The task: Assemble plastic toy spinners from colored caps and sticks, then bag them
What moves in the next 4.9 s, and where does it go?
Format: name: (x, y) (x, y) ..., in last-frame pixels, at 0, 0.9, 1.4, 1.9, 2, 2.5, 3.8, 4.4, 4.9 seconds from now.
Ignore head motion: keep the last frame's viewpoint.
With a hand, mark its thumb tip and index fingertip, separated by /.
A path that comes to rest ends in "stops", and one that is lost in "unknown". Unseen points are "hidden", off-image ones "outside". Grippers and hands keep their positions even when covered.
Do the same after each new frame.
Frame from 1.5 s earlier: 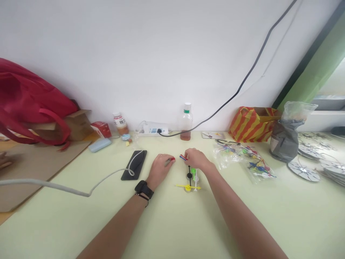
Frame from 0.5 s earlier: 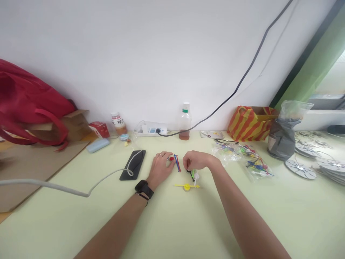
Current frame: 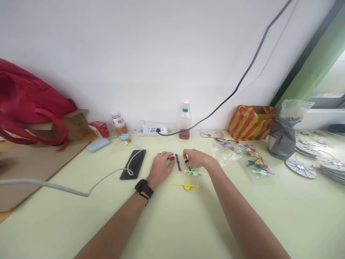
black plastic stick: (188, 163) (171, 161) (181, 163) stops
green plastic stick: (194, 173) (194, 173) (194, 173) (196, 170) (198, 167) hidden (173, 159) (186, 156) (185, 163)
black round cap: (187, 161) (170, 159) (165, 167) (165, 161) (165, 161) hidden hidden hidden hidden
green round cap: (194, 170) (194, 170) (194, 170) (197, 170) (198, 167) hidden (172, 161) (171, 166) (171, 164)
left hand: (174, 160)/(175, 156) (171, 161)/(174, 159) (169, 168)/(169, 167) (167, 162)/(169, 161) (168, 162)/(170, 160) (179, 173)/(183, 168) (171, 162)/(173, 161) (173, 166)/(176, 163) (172, 166)/(176, 159)
right hand: (189, 166)/(185, 161) (172, 159)/(173, 158) (186, 160)/(182, 158) (201, 169)/(197, 168) (202, 167)/(198, 166) (193, 163)/(189, 163) (171, 160)/(173, 158) (187, 160)/(184, 155) (185, 163)/(184, 164)

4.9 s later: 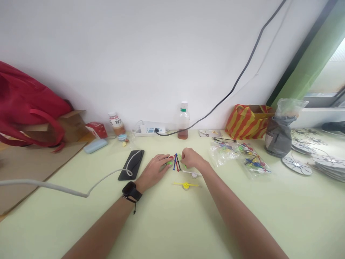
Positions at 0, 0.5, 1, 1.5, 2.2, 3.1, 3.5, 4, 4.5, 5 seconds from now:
white plastic stick: (192, 173) (192, 173) (192, 173) (192, 173) (192, 173) (192, 173) (192, 173) (192, 173) (193, 169) (182, 154)
white round cap: (194, 175) (194, 175) (194, 175) (194, 175) (194, 175) (194, 175) (194, 175) (194, 175) (194, 170) (182, 155)
left hand: (170, 165)/(175, 159) (174, 170)/(178, 166) (176, 171)/(180, 167) (178, 173)/(183, 168) (179, 173)/(181, 173) (178, 173)/(181, 174) (178, 173)/(181, 174) (172, 166)/(174, 159) (170, 165)/(173, 156) (164, 166)/(169, 155)

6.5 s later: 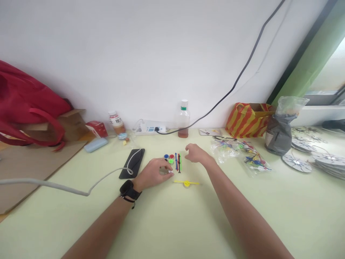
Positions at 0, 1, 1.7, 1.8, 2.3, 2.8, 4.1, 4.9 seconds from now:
white plastic stick: (188, 152) (183, 163) (184, 163) (184, 163) (184, 163) (184, 163) (176, 163) (176, 163)
yellow plastic stick: (187, 183) (187, 183) (177, 157) (174, 155) (178, 151) (193, 162) (177, 161) (177, 162)
white round cap: (170, 171) (163, 166) stops
yellow round cap: (187, 184) (187, 184) (177, 154) (173, 155) (172, 163) (170, 169) hidden (169, 167)
left hand: (173, 172)/(172, 172) (165, 165)/(169, 164) (167, 159)/(169, 149) (171, 162)/(173, 153) (173, 166)/(174, 164) (171, 171)/(174, 171) (172, 166)/(172, 153) (210, 195)/(206, 196)
right hand: (188, 159)/(185, 153) (183, 167)/(184, 165) (179, 159)/(177, 156) (177, 157)/(176, 154) (180, 154)/(178, 154) (195, 166)/(189, 159) (182, 155)/(180, 152) (229, 145)/(228, 139)

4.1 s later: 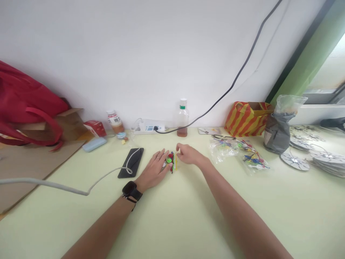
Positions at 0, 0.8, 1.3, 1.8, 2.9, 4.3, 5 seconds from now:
clear plastic bag: (224, 147) (219, 149) (225, 141) (220, 143) (206, 156) hidden hidden
black plastic stick: hidden hidden hidden hidden hidden (184, 135) (185, 144)
blue round cap: hidden hidden hidden hidden (205, 157) (196, 179) (215, 169)
blue plastic stick: hidden hidden hidden hidden (204, 156) hidden (215, 168)
left hand: (171, 165)/(171, 152) (209, 194)/(205, 194) (210, 185)/(206, 187) (209, 185)/(206, 187) (201, 167)/(188, 151) (183, 132)/(186, 134) (188, 142)/(187, 141)
right hand: (180, 154)/(179, 151) (228, 144)/(226, 138) (232, 128)/(229, 125) (218, 147)/(220, 142) (211, 147)/(214, 149) (198, 176)/(192, 175) (187, 143)/(185, 141)

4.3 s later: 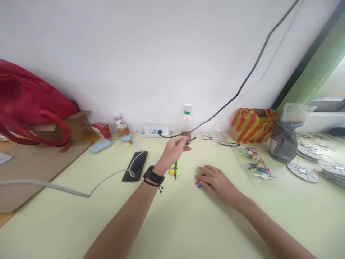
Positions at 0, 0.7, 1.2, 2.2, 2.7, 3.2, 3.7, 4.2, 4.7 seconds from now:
black round cap: (188, 142) (190, 148) (186, 157) (183, 161) stops
black plastic stick: (190, 141) (191, 150) (193, 154) (199, 163) stops
white round cap: hidden hidden hidden (205, 143) (192, 143) (190, 151) (190, 161) stops
white plastic stick: hidden hidden hidden (207, 144) (195, 142) (199, 145) (200, 161) (201, 165) (201, 165)
blue round cap: (200, 186) (220, 177) stops
left hand: (188, 138)/(191, 140) (193, 149)/(192, 147) (189, 161)/(188, 159) (192, 146)/(193, 142) (196, 145)/(193, 141) (196, 155)/(193, 153) (192, 164)/(193, 162) (186, 165)/(189, 159) (186, 159)/(186, 155)
right hand: (202, 182)/(196, 182) (192, 149)/(190, 147) (196, 159)/(192, 156) (207, 144)/(206, 147) (195, 142)/(193, 142) (198, 150)/(194, 149) (198, 160)/(198, 158) (203, 161)/(201, 160) (220, 172)/(218, 170)

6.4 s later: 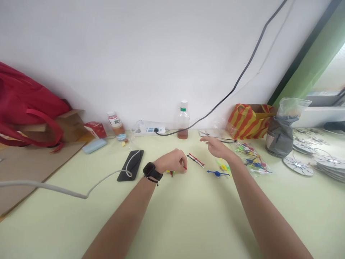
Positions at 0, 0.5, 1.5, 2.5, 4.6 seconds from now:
blue round cap: (217, 173) (218, 173) (192, 145) (190, 167) (187, 164)
blue plastic stick: (218, 173) (219, 172) (193, 146) (202, 157) (194, 166)
left hand: (186, 172)/(185, 171) (184, 168)/(181, 160) (194, 151)/(195, 145) (191, 170)/(193, 165) (185, 158)/(184, 154)
right hand: (210, 147)/(200, 141) (220, 179)/(217, 173) (195, 148)/(192, 146) (205, 158)/(200, 157) unknown

